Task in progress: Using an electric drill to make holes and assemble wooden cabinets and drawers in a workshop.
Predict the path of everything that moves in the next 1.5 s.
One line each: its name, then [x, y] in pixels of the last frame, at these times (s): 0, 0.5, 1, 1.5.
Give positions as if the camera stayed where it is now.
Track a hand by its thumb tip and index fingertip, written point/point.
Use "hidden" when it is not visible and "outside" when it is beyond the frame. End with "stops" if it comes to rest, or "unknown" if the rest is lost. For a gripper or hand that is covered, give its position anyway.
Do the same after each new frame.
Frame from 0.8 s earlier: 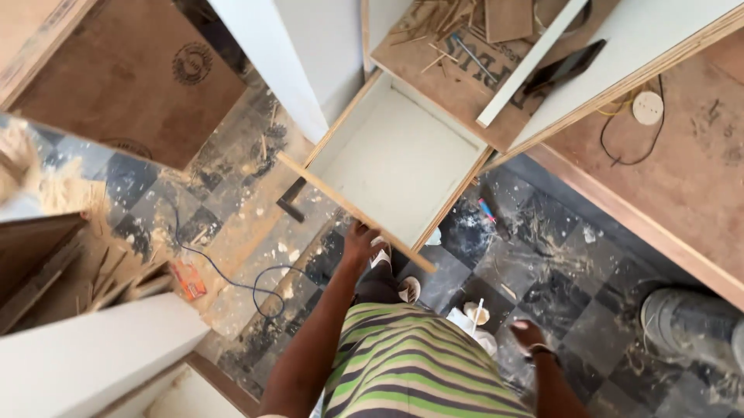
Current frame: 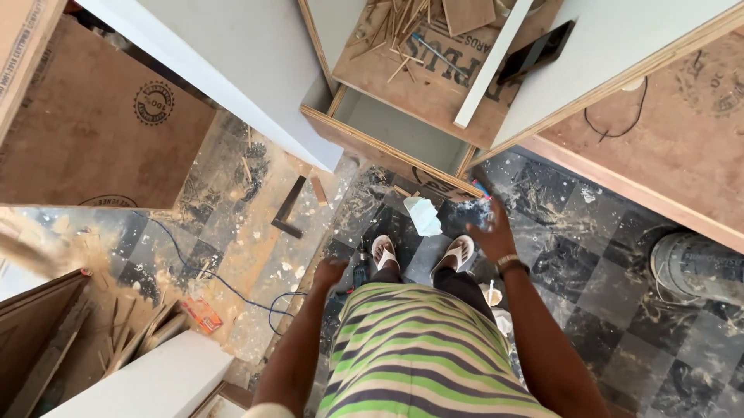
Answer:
wooden drawer with white interior: [395, 142] [392, 138] [385, 153] [378, 117]
left hand: [349, 261]/[344, 258] [354, 214]/[352, 213] [367, 191]/[361, 188] [372, 132]/[369, 124]
right hand: [468, 226]/[494, 198] [458, 212]/[462, 200] [508, 274]/[510, 275] [483, 247]/[484, 241]

